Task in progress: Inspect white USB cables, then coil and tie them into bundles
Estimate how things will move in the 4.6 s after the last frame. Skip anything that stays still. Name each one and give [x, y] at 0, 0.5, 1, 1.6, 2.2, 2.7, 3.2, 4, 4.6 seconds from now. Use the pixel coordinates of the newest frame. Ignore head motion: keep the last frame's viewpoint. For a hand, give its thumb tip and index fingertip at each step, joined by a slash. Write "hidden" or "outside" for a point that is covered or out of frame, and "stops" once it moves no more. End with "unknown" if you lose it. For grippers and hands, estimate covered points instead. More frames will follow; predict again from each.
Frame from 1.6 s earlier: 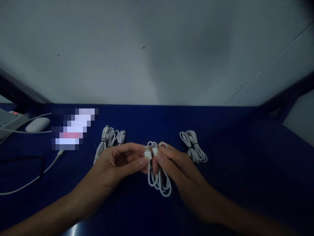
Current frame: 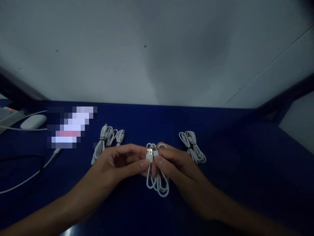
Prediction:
right hand: [154, 156]/[156, 181] [158, 153]/[162, 180] [158, 156]/[165, 184] [158, 156]/[165, 185] [158, 156]/[164, 183] stops

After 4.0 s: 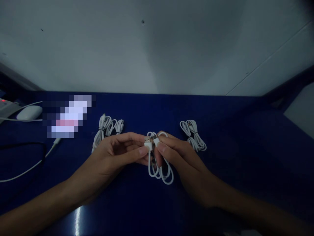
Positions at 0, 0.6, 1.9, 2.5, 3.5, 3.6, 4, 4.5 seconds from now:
white USB cable: [159, 161] [161, 160] [159, 161] [160, 159] [157, 157] [157, 157] [153, 158] [155, 159]
left hand: [147, 149]/[155, 140] [149, 148]/[156, 141] [147, 149]/[155, 141] [150, 149]/[156, 143] [144, 149]/[146, 150] [145, 149]/[147, 151] [150, 155]/[152, 153] [151, 150]/[152, 147]
right hand: [156, 143]/[162, 168] [158, 143]/[160, 170] [156, 143]/[159, 170] [156, 139]/[161, 169] [145, 156]/[151, 164] [145, 157]/[152, 166] [145, 160]/[148, 169] [148, 152]/[149, 167]

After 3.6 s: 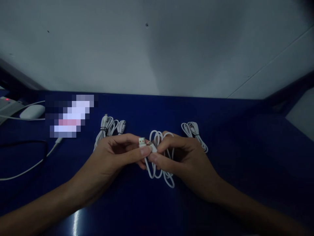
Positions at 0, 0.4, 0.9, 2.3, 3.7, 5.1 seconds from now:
left hand: [148, 150]/[150, 151] [153, 156]/[155, 154] [154, 151]/[155, 148] [153, 157]/[161, 147] [154, 153]/[161, 146] [155, 152]/[161, 147]
right hand: [148, 158]/[155, 166] [148, 161]/[151, 170] [152, 152]/[152, 167] [155, 149]/[155, 167] [156, 150]/[162, 168] [157, 150]/[160, 168]

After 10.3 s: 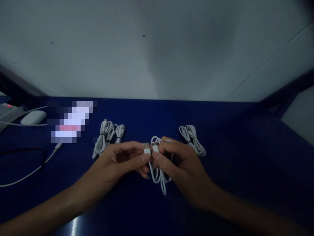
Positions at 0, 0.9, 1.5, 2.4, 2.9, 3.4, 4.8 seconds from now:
white USB cable: [159, 165] [159, 165] [158, 165] [156, 155] [152, 151] [154, 151] [149, 149]
left hand: [151, 157]/[158, 153] [152, 157]/[158, 155] [151, 160]/[156, 151] [137, 141]/[147, 137] [131, 135]/[144, 132] [130, 136]/[143, 130] [132, 140]/[146, 136]
right hand: [154, 153]/[158, 172] [154, 155]/[161, 173] [153, 155]/[158, 173] [163, 133]/[154, 155] [169, 131]/[150, 120] [171, 129]/[156, 122] [156, 137]/[149, 153]

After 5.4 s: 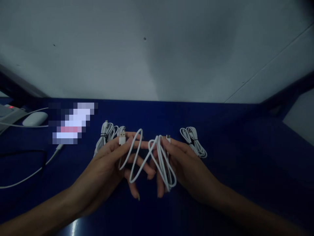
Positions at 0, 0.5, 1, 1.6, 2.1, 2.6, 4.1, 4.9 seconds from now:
white USB cable: [152, 157] [150, 159] [151, 158] [153, 154] [157, 148] [157, 139] [159, 159] [158, 155]
left hand: [136, 140]/[146, 140] [130, 136]/[155, 139] [134, 142]/[158, 141] [136, 141]/[160, 145] [134, 139]/[151, 135] [127, 130]/[144, 128] [139, 147]/[154, 160] [142, 147]/[152, 153]
right hand: [159, 137]/[146, 157] [158, 135]/[148, 158] [159, 136]/[149, 158] [161, 135]/[150, 152] [168, 129]/[156, 136] [185, 121]/[168, 113] [164, 138]/[146, 164] [171, 129]/[169, 156]

